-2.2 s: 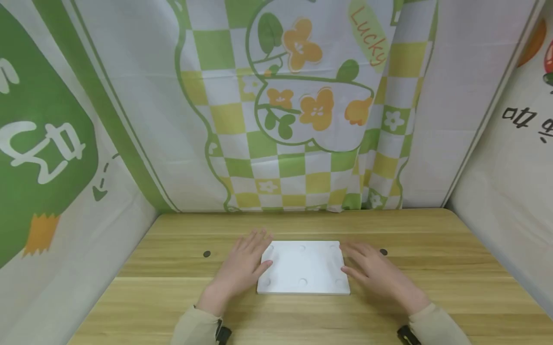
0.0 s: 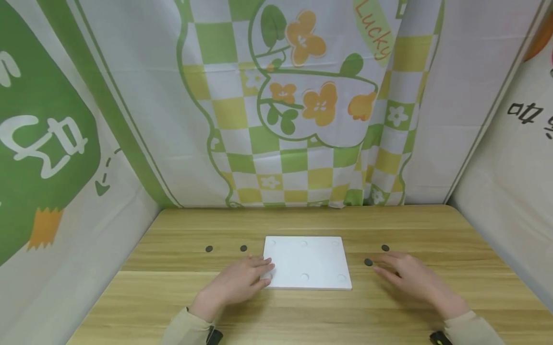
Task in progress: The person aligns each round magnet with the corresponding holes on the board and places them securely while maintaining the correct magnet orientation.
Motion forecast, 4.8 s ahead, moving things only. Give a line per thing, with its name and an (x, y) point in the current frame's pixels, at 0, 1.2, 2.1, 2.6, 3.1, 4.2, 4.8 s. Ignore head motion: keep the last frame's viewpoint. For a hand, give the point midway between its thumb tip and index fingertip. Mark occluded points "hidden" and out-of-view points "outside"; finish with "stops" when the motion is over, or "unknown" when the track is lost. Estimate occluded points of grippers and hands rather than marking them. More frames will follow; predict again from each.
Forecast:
right hand: (363, 262) (378, 262) (386, 267) (389, 269) stops

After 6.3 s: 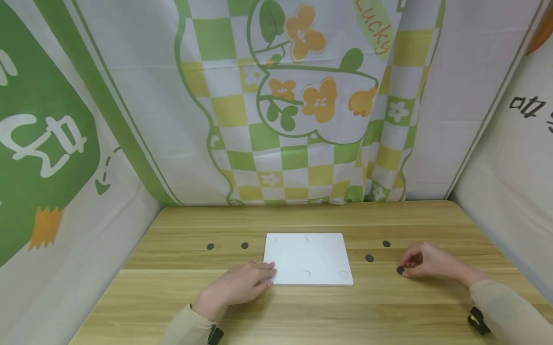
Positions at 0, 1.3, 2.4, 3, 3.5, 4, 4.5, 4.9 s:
round black magnet: (401, 270) (400, 270) (396, 269) (387, 267) (380, 267) (374, 267) (366, 267) (363, 267)
right hand: (390, 268) (389, 268) (387, 267) (378, 265) (372, 265) (365, 265) (358, 264) (355, 265)

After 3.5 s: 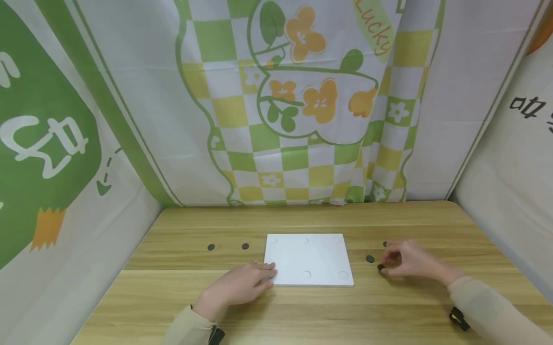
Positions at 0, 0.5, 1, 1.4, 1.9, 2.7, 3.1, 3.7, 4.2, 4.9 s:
round black magnet: (381, 267) (374, 267) (367, 267) (364, 268) (356, 269) (347, 270) (345, 271) stops
right hand: (372, 266) (366, 266) (358, 265) (355, 265) (348, 266) (339, 267) (337, 268) stops

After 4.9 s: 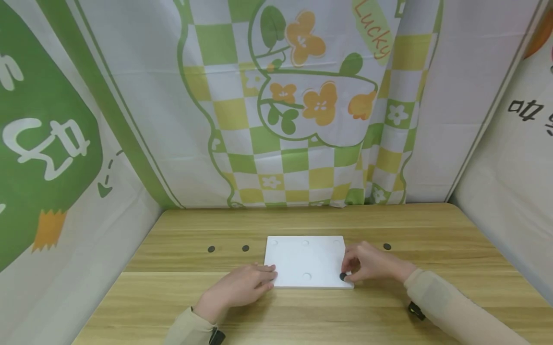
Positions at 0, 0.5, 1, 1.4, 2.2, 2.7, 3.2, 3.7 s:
right hand: (335, 273) (335, 273) (335, 272) (336, 271) (346, 268) (352, 266) (354, 264) (356, 262)

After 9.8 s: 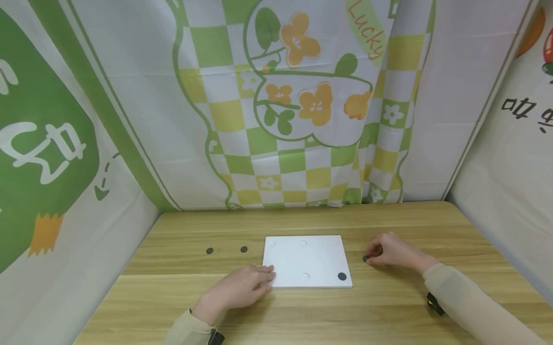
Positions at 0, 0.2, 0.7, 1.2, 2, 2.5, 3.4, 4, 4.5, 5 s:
round black magnet: (366, 258) (366, 258) (366, 258) (366, 258) (366, 258) (365, 258) (360, 257) (357, 253) (354, 250) (350, 247)
right hand: (357, 257) (357, 257) (358, 257) (357, 257) (358, 257) (357, 257) (352, 256) (349, 251) (346, 249) (341, 247)

